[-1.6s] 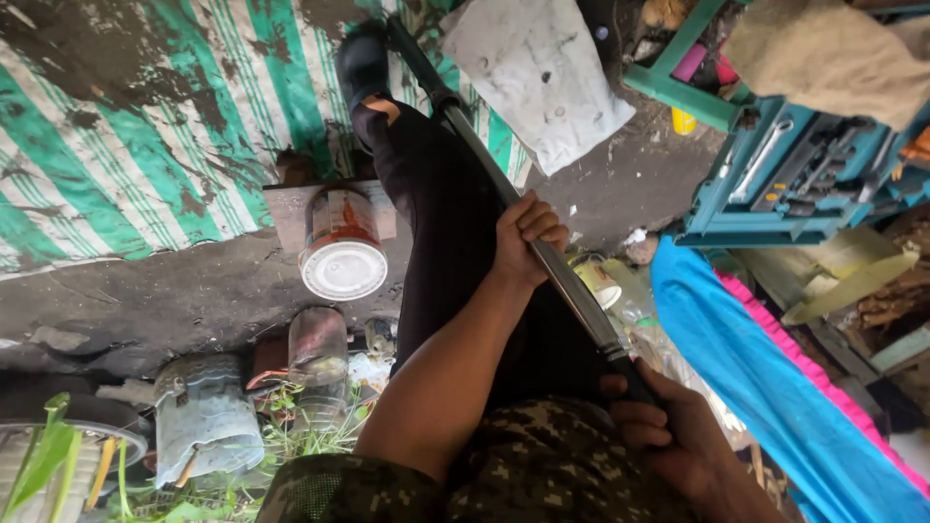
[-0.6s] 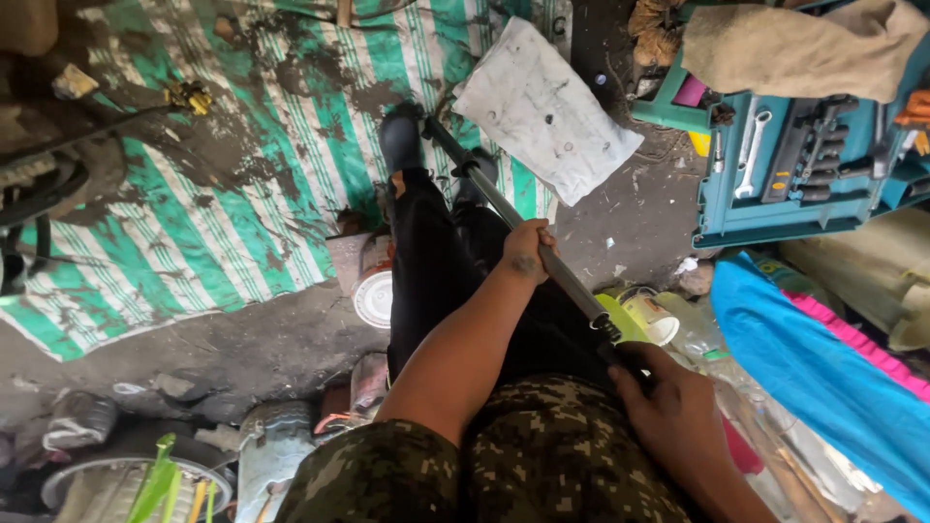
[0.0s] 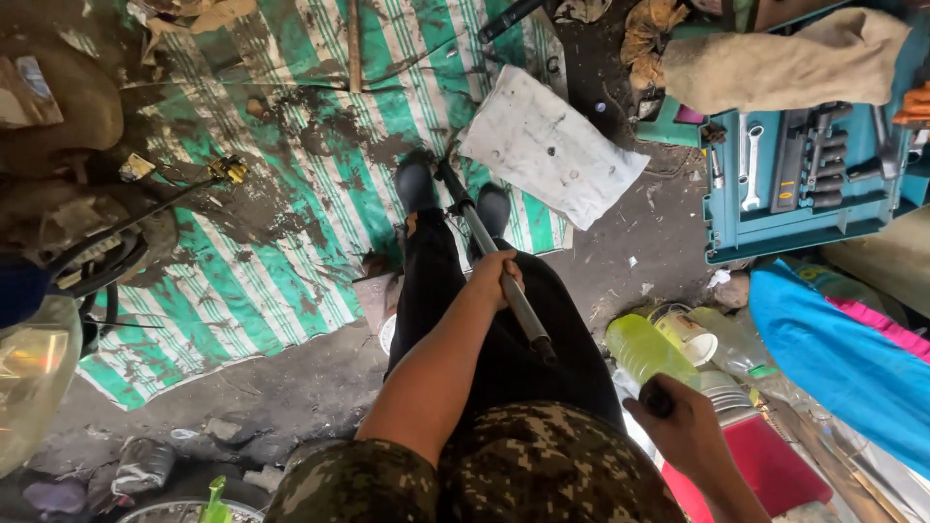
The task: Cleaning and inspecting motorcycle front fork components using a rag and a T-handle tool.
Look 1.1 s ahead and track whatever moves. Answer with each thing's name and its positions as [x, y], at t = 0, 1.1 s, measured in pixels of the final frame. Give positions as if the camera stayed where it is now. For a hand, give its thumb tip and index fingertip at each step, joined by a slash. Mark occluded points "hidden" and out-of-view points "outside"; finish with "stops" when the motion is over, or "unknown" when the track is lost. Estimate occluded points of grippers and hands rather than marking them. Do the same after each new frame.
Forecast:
right hand: [628, 412]/[639, 407] [469, 88]/[470, 94]

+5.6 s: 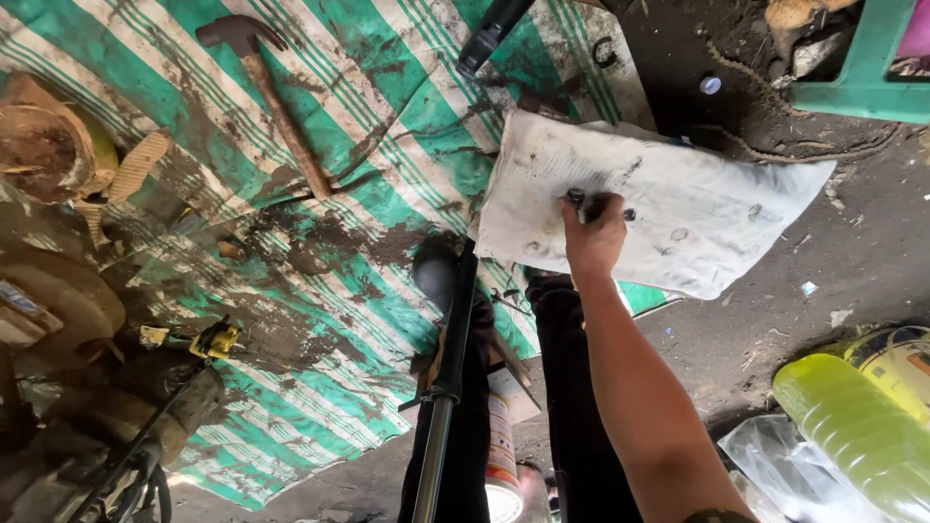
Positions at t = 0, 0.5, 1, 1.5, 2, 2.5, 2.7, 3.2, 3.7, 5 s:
chrome and black fork leg: hidden hidden [454, 377] [567, 480] [558, 454] [571, 451] [588, 420] [600, 419] [597, 395] [545, 447]
black impact driver with silver tip: [590, 205] [583, 203] [632, 263] outside outside outside outside outside outside outside
right hand: [555, 205]/[593, 204] [551, 203]/[595, 200] [603, 264]/[623, 266] outside outside outside outside outside outside outside

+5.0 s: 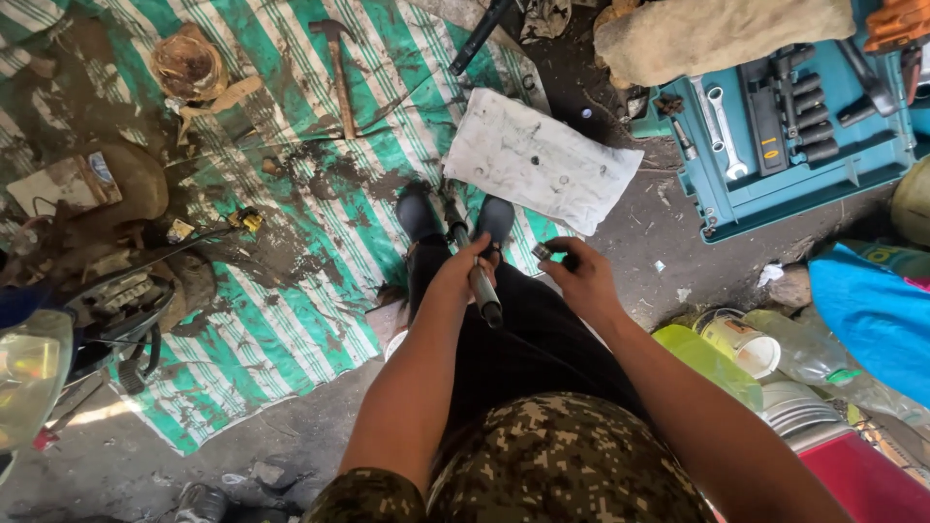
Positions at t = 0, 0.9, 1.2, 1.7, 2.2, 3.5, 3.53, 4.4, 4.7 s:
black impact driver with silver tip: [557, 257] [523, 271] [507, 264] [512, 269] [510, 270] [574, 294] [578, 303] [626, 350] [635, 350]
left hand: [487, 233]/[485, 248] [494, 246]/[481, 255] [496, 254]/[483, 263] [494, 261]/[478, 272] [499, 260]/[482, 270] [477, 271]/[478, 286] [478, 272]/[479, 287] [495, 271]/[501, 277] [477, 273]/[484, 287]
right hand: [533, 265]/[542, 246] [506, 289]/[517, 257] [502, 278]/[510, 261] [511, 273]/[514, 259] [510, 282]/[508, 265] [570, 281]/[565, 271] [573, 285]/[568, 275] [625, 336]/[612, 321] [636, 340]/[623, 324]

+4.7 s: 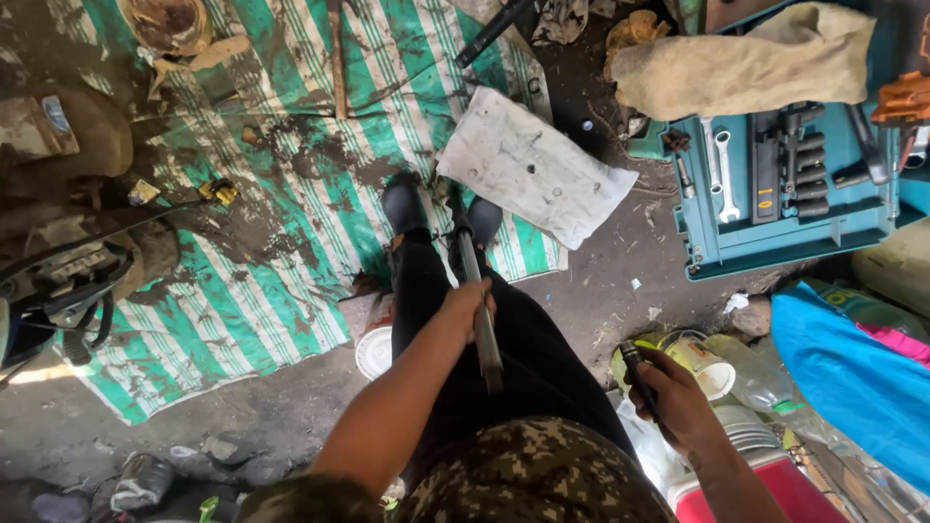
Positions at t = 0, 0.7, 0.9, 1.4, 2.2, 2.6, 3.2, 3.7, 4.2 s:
chrome and black fork leg: [474, 288] [484, 302] [477, 292] [480, 286] [500, 283] [509, 280] [515, 277] [512, 285] [524, 281]
black impact driver with silver tip: [641, 378] [648, 381] [647, 385] [625, 402] [550, 372] [563, 360] [563, 355] [557, 349] [556, 342]
left hand: [483, 280]/[490, 295] [497, 301]/[502, 311] [483, 274]/[489, 285] [487, 266]/[491, 273] [498, 253]/[498, 267] [504, 249]/[507, 264] [512, 249]/[513, 260] [478, 235]/[494, 267] [517, 253]/[514, 266]
right hand: [644, 369]/[631, 350] [652, 373]/[638, 355] [651, 378]/[637, 357] [629, 427]/[619, 385] [552, 401]/[557, 364] [565, 379]/[571, 347] [563, 375]/[568, 346] [555, 363]/[563, 348] [549, 351]/[559, 341]

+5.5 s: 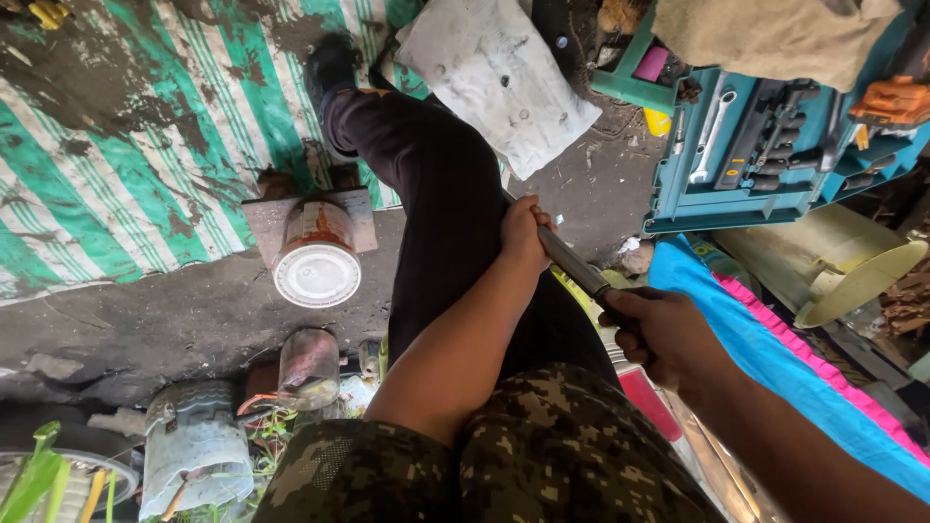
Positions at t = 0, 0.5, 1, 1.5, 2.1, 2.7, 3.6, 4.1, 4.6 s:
chrome and black fork leg: [526, 218] [519, 225] [504, 217] [505, 220] [508, 216] [507, 216] [507, 202] [504, 208] [512, 203]
black impact driver with silver tip: [622, 312] [614, 319] [601, 334] [602, 340] [605, 315] [604, 323] [620, 316] [607, 310] [616, 307]
left hand: [531, 194]/[528, 210] [526, 195]/[517, 212] [513, 195]/[506, 218] [524, 206]/[509, 225] [527, 200]/[513, 217] [526, 200]/[510, 220] [536, 195]/[521, 208] [526, 195]/[512, 208] [537, 190]/[524, 199]
right hand: [614, 294]/[612, 300] [605, 292]/[603, 306] [600, 302]/[590, 316] [592, 316]/[594, 324] [588, 306]/[602, 308] [588, 313]/[605, 304] [622, 300]/[605, 299] [619, 297]/[610, 307] [615, 305]/[608, 311]

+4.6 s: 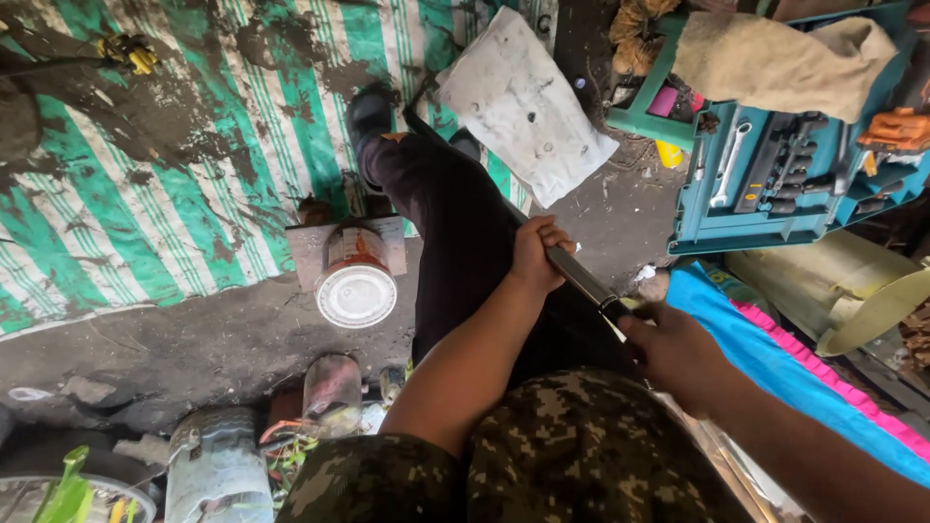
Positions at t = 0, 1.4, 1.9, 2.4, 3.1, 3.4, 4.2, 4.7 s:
chrome and black fork leg: [529, 230] [526, 225] [504, 212] [482, 207] [383, 151] [332, 98] outside [459, 102]
black impact driver with silver tip: [628, 327] [611, 370] [728, 207] [764, 153] [742, 176] stops
left hand: [552, 218]/[540, 226] [549, 224]/[543, 229] [516, 223]/[510, 236] [484, 227]/[483, 250] [389, 181]/[362, 181] [320, 113]/[290, 97] [399, 63]/[389, 71] [439, 94]/[429, 82]
right hand: [627, 323]/[620, 329] [646, 392]/[618, 384] [739, 220]/[752, 214] [751, 182]/[790, 167] [475, 175]/[470, 191] [455, 168]/[457, 181] [485, 189]/[486, 196] [480, 236]/[457, 230]

